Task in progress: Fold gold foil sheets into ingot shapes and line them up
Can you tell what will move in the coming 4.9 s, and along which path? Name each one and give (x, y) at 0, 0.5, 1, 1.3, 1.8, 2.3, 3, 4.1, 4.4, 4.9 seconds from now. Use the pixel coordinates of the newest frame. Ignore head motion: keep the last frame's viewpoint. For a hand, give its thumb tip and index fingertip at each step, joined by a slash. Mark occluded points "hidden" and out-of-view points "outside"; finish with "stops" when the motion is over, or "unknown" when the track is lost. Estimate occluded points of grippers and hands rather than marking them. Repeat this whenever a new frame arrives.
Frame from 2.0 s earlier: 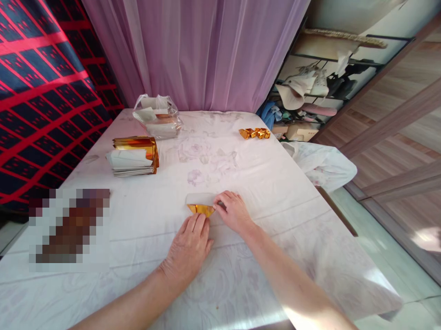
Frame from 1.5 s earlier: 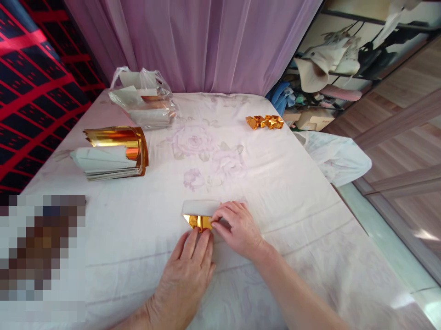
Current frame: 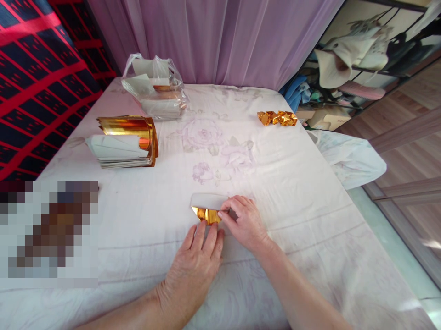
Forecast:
left hand: (220, 254)/(221, 231) (220, 254)/(221, 231) (221, 254)/(221, 230) (222, 254)/(222, 231) (220, 253)/(221, 231) (220, 257)/(221, 233) (220, 256)/(221, 233) (201, 220)/(203, 212) (199, 216)/(200, 210) (201, 215)/(200, 210)
right hand: (221, 212)/(222, 213) (218, 208)/(221, 211) (220, 208)/(221, 211) (224, 213)/(223, 214) (222, 208)/(218, 209) (200, 214)/(195, 183) (201, 192)/(199, 176) (225, 219)/(218, 214) (226, 219)/(218, 213) (220, 223)/(217, 213)

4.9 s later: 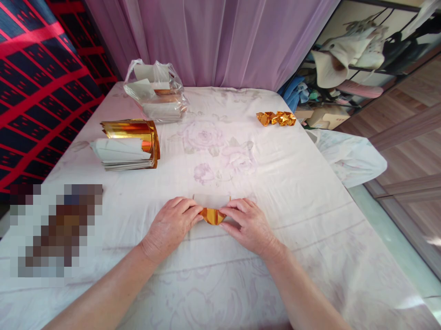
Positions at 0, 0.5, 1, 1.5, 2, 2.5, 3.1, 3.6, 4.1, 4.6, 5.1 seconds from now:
left hand: (203, 215)/(202, 210) (204, 219)/(205, 210) (204, 218)/(206, 216) (202, 216)/(202, 216) (201, 211)/(199, 213) (201, 212)/(198, 216) (200, 214)/(195, 218) (200, 213)/(195, 218) (199, 214)/(195, 217) (195, 210)/(201, 213) (197, 212)/(205, 211)
right hand: (222, 222)/(219, 213) (223, 218)/(219, 212) (226, 216)/(218, 214) (227, 215)/(222, 216) (227, 211)/(225, 214) (228, 211)/(225, 216) (227, 210)/(225, 214) (226, 209)/(225, 213) (227, 209)/(223, 211) (230, 212)/(220, 211) (231, 212)/(220, 212)

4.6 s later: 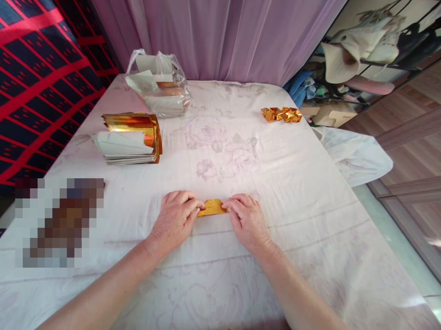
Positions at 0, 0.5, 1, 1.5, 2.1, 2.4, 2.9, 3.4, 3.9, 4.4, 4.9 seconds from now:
left hand: (197, 206)/(203, 209) (199, 208)/(207, 208) (194, 211)/(203, 209) (195, 214)/(203, 210) (201, 216)/(201, 210) (199, 217)/(198, 212) (199, 216)/(201, 214) (200, 217)/(215, 214) (191, 223)/(212, 218) (174, 231)/(196, 224) (204, 220)/(205, 211)
right hand: (232, 209)/(222, 208) (233, 209)/(222, 209) (232, 209)/(220, 208) (218, 216)/(205, 213) (219, 220)/(205, 216) (221, 223)/(205, 219) (236, 220)/(219, 215) (245, 219)/(228, 210) stops

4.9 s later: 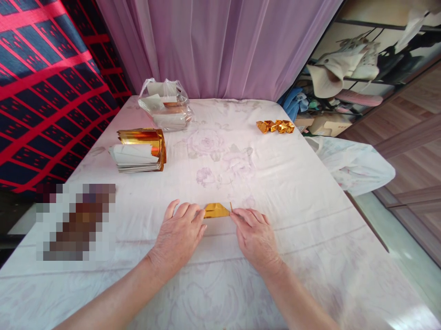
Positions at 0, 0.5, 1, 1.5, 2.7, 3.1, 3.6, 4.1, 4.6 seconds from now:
gold foil sheet with white backing: (216, 211) (216, 210) (208, 211) (207, 213) (220, 210) (218, 210) (216, 216) (217, 216) (218, 208)
left hand: (202, 223)/(204, 214) (203, 222)/(207, 208) (197, 226)/(204, 215) (196, 228)/(201, 216) (213, 216)/(219, 207) (207, 214)/(212, 204) (198, 218)/(206, 218) (200, 215)/(209, 213) (210, 220)/(213, 208)
right hand: (240, 222)/(228, 215) (238, 219)/(225, 212) (213, 206)/(210, 207) (210, 203)/(210, 204) (238, 224)/(227, 215) (244, 209)/(234, 206) (238, 205)/(230, 202) (235, 214)/(227, 207) (235, 213)/(231, 210)

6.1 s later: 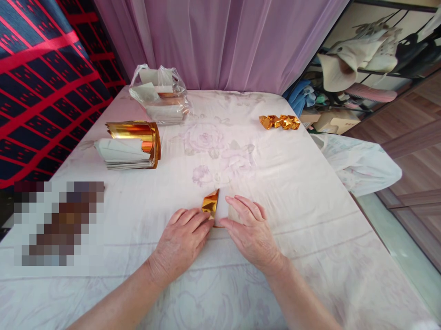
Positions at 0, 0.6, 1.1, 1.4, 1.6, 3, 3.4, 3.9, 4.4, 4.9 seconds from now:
right hand: (226, 221)/(220, 223) (225, 216)/(223, 217) (223, 214)/(224, 216) (223, 212)/(224, 215) (223, 213)/(224, 215) (222, 212)/(223, 214) (221, 213)/(225, 210) (229, 208)/(228, 209) (223, 216)/(222, 218) (223, 215)/(220, 218)

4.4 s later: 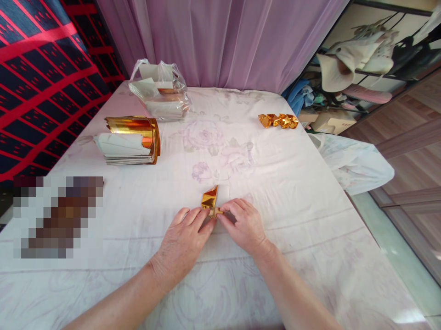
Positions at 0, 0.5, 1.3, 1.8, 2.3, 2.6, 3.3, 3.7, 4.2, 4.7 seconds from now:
left hand: (205, 227)/(214, 219) (205, 228)/(213, 221) (203, 228)/(213, 222) (202, 226)/(214, 218) (205, 224)/(214, 218) (202, 219)/(208, 214) (204, 221)/(212, 214) (203, 221)/(210, 210) (203, 220)/(208, 210) (207, 229)/(214, 217)
right hand: (222, 212)/(220, 214) (222, 210)/(219, 213) (218, 214)/(219, 213) (226, 210)/(219, 212) (241, 201)/(234, 191) (243, 203)/(232, 193) (248, 209)/(235, 200) (242, 210)/(231, 201) (236, 207)/(226, 207) (220, 217)/(215, 218)

